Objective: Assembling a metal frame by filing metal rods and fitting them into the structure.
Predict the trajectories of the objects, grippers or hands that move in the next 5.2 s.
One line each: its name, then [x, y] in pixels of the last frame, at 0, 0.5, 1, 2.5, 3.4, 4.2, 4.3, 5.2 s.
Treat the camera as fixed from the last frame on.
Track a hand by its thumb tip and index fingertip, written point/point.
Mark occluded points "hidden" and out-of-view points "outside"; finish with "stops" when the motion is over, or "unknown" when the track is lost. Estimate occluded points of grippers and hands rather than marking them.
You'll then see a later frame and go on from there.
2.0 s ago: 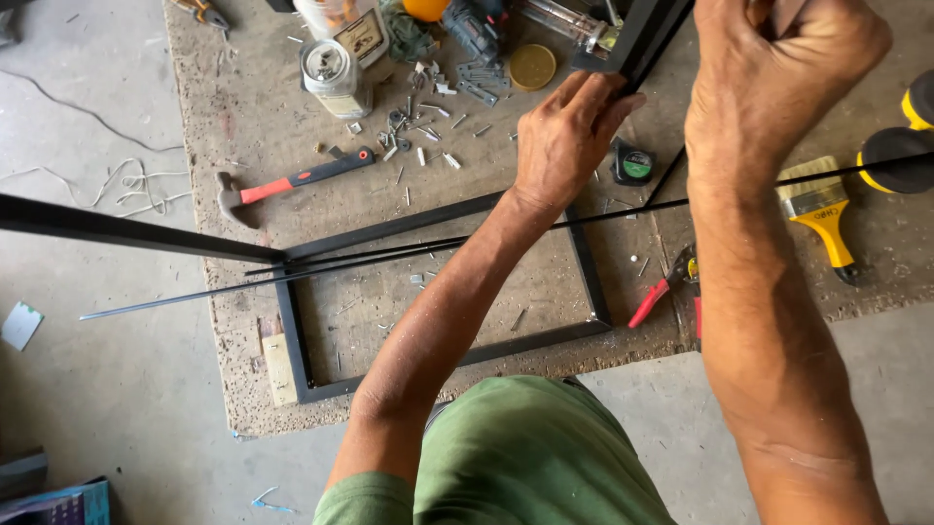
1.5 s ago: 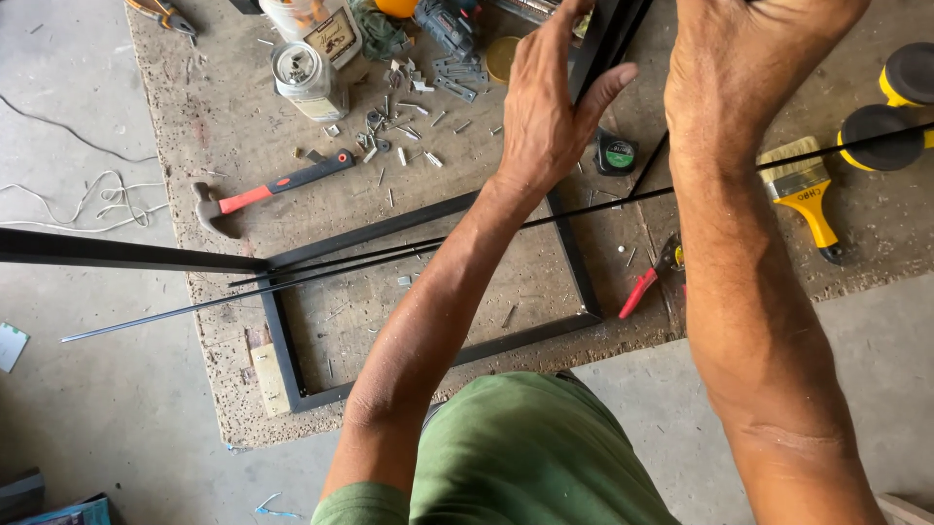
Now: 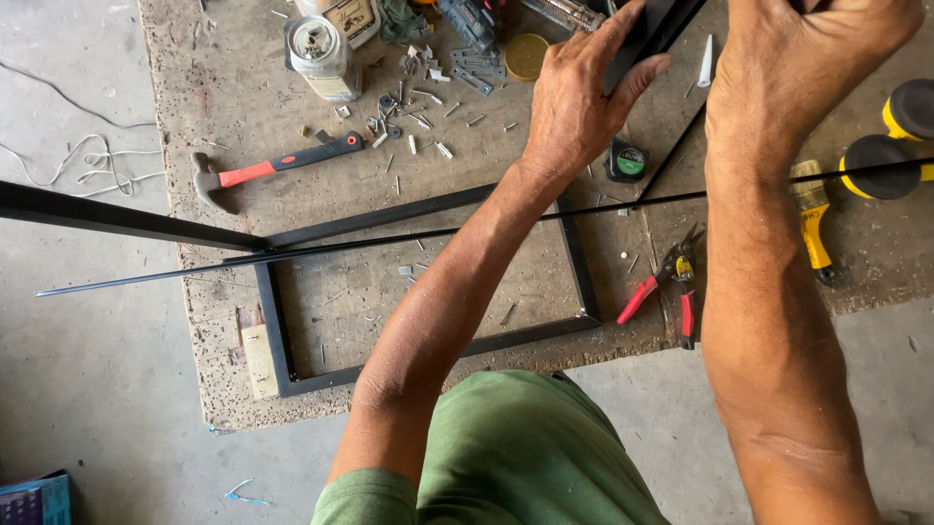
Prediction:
flat metal file: hidden [818, 93] [508, 190] [319, 270] [375, 251] [414, 273] [406, 265] [369, 236]
short black metal strip: [674, 26] [711, 8] [178, 407] [260, 383] [295, 358] [297, 343] [290, 341] [297, 350]
left hand: [666, 63]/[639, 4] [730, 102]/outside [340, 290]/[338, 239] [339, 301]/[343, 300] [385, 281]/[386, 282] [407, 276]/[406, 275] [409, 281]/[407, 276] [402, 279]/[401, 282]
right hand: outside/[804, 15] [671, 92]/[673, 64] [568, 320]/[548, 236] [372, 323]/[344, 289] [418, 310]/[399, 271] [457, 334]/[431, 289] [449, 319]/[425, 278] [424, 304]/[399, 263]

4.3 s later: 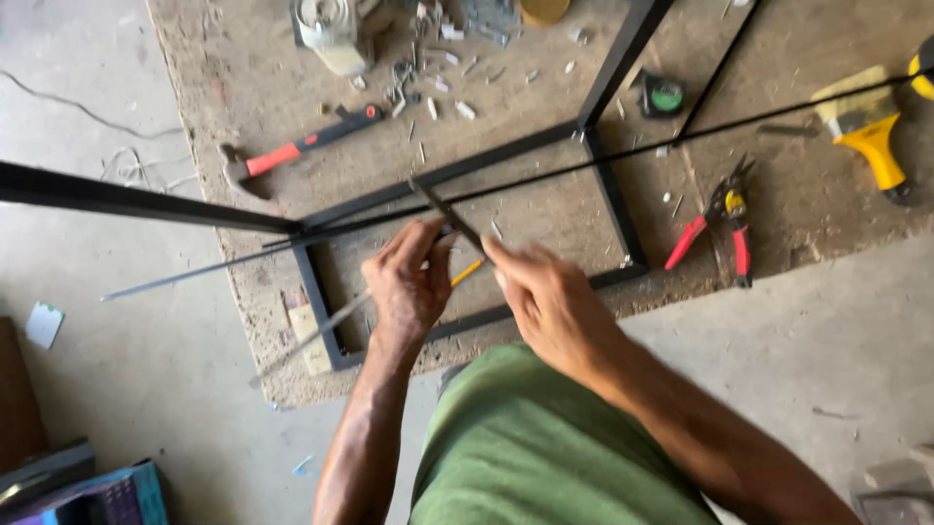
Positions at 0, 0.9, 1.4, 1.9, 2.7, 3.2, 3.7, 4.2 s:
flat metal file: [454, 220] [413, 193] [485, 260] [403, 200] [458, 172] [416, 253] [385, 236] [424, 263]
short black metal strip: [350, 309] [358, 317] [322, 314] [332, 310] [311, 334] [292, 349] [304, 338] [300, 373]
left hand: [459, 236]/[455, 233] [453, 234]/[451, 238] [409, 222]/[407, 222] [428, 236]/[424, 232] [391, 252]/[394, 240] [383, 261]/[386, 239] [395, 268]/[402, 251] [366, 285]/[390, 276]
right hand: [504, 271]/[475, 232] [478, 257]/[448, 218] [534, 306]/[513, 265] [471, 271]/[445, 226] [505, 236]/[489, 194] [480, 316]/[458, 268] [453, 302]/[423, 255] [492, 320]/[463, 276]

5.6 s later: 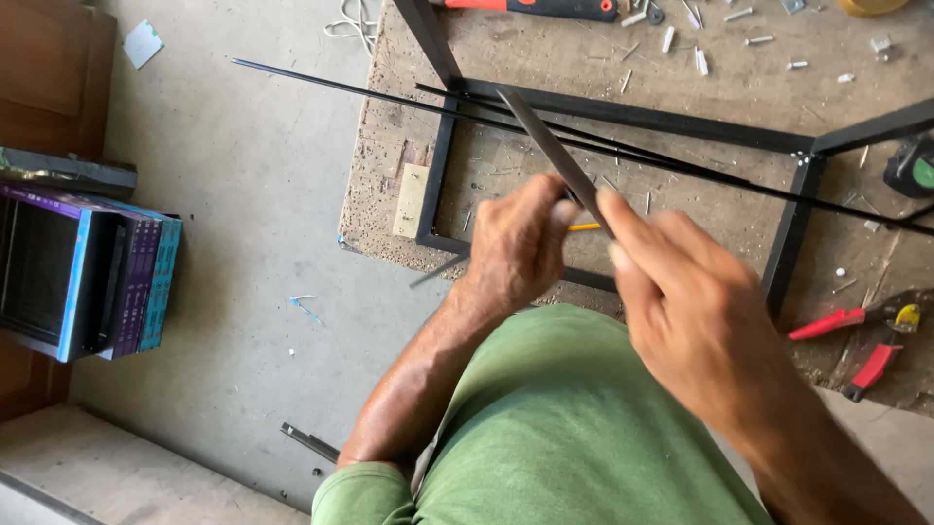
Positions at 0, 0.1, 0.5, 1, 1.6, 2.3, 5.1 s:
flat metal file: [556, 157] [551, 160] [593, 243] [588, 186] [621, 225] [630, 215] hidden
short black metal strip: [467, 254] [461, 254] [493, 149] [466, 251] [452, 254] [541, 186] hidden
left hand: [562, 205]/[569, 196] [555, 198]/[565, 186] [512, 169]/[526, 170] [574, 198]/[580, 189] [551, 198]/[563, 191] [543, 201]/[566, 190] unknown
right hand: [617, 260]/[604, 201] [617, 265]/[602, 203] [649, 318]/[634, 257] [649, 266]/[630, 208] [678, 310]/[662, 252] [696, 293]/[676, 240] outside

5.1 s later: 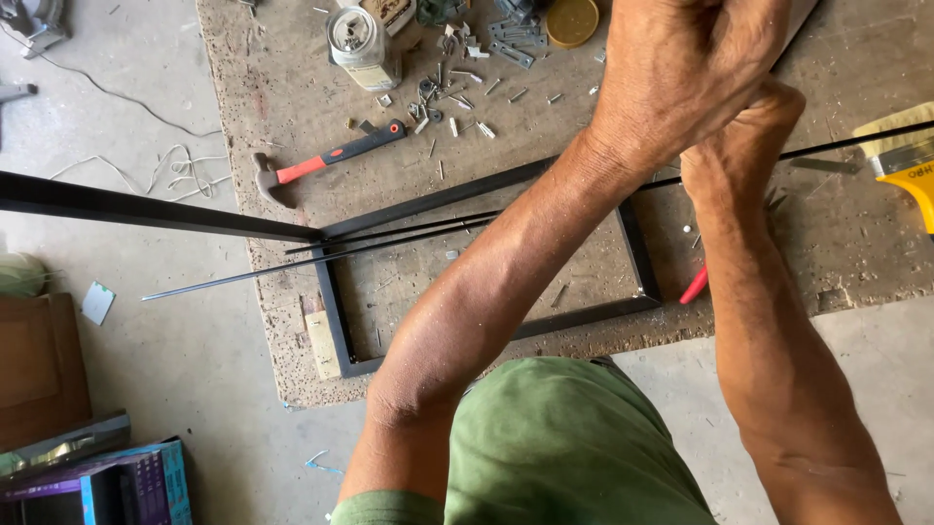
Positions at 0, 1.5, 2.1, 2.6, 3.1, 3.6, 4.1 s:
flat metal file: hidden [771, 7] [792, 15] [788, 16] [727, 81] [745, 80] outside
short black metal strip: hidden [662, 69] outside outside outside [393, 91] [349, 128]
right hand: [683, 91]/[706, 126] [688, 14]/[696, 14] [694, 39]/[691, 69] [699, 42]/[689, 67] [653, 110]/[650, 143] [717, 222]/[782, 124] [597, 169]/[597, 78]

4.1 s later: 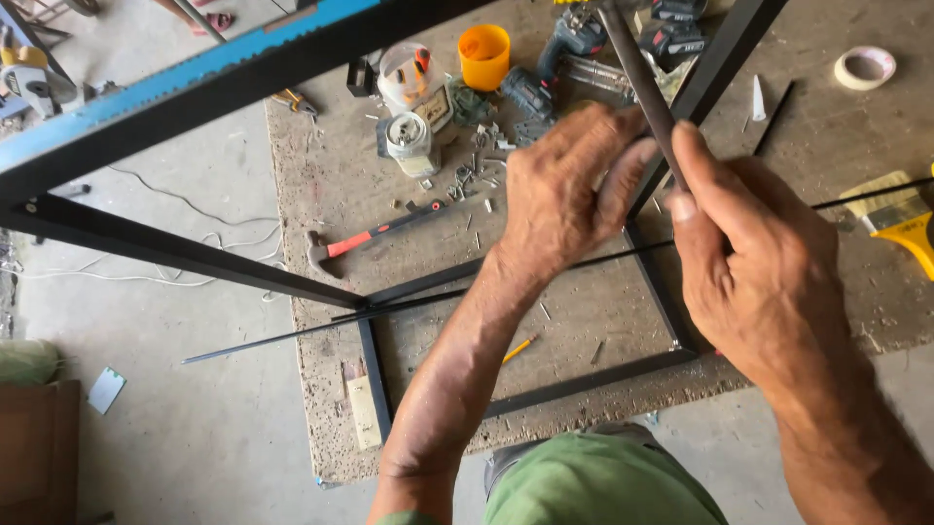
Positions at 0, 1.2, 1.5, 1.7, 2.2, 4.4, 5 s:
flat metal file: [645, 90] [766, 273] [682, 156] [676, 156] [712, 103] hidden [806, 68]
short black metal strip: [489, 182] [473, 182] [521, 184] [514, 173] [547, 188] hidden [750, 43]
left hand: [651, 143]/[649, 122] [617, 161]/[623, 140] [670, 184]/[667, 170] [667, 166]/[654, 159] [725, 183]/[711, 166] [861, 37]/[780, 84] outside
right hand: [686, 205]/[685, 139] [776, 365]/[777, 306] [709, 266]/[715, 210] [706, 266]/[710, 204] [731, 248]/[748, 178] [739, 138]/[733, 165] [726, 88]/[720, 101]

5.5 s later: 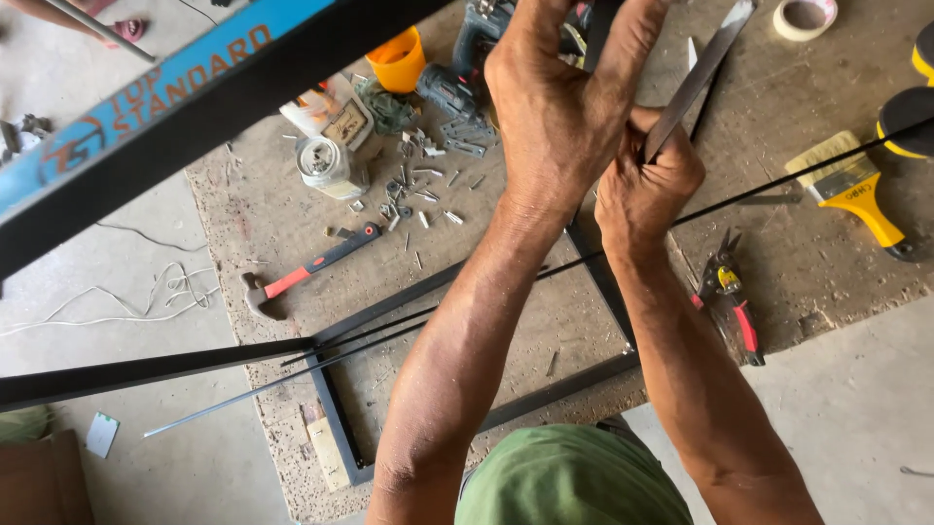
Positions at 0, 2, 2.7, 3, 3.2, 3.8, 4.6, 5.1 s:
flat metal file: [693, 85] [418, 458] [389, 403] [397, 395] [394, 399] [404, 397] stops
short black metal strip: [598, 44] [422, 415] [292, 457] [329, 355] [361, 322] [401, 305] [406, 307] [402, 330]
short black metal strip: [401, 321] [401, 321] [401, 321] [401, 321] [402, 306] [430, 294] [431, 295] [422, 323]
long thin black metal rod: [569, 265] [569, 265] [569, 265] [569, 265] [569, 265] [494, 281] [444, 341] [407, 387]
left hand: outside outside/[321, 490] [291, 474]/[286, 463] [355, 352]/[353, 346] [383, 322]/[384, 317] [403, 305]/[408, 302] [403, 312]/[406, 305] [395, 331]/[407, 325]
right hand: [616, 111]/[614, 121] [427, 401]/[447, 414] [418, 405]/[420, 383] [417, 393]/[407, 380] [418, 392]/[410, 383] [524, 251]/[526, 262] [495, 298]/[499, 290] [467, 359]/[480, 339]

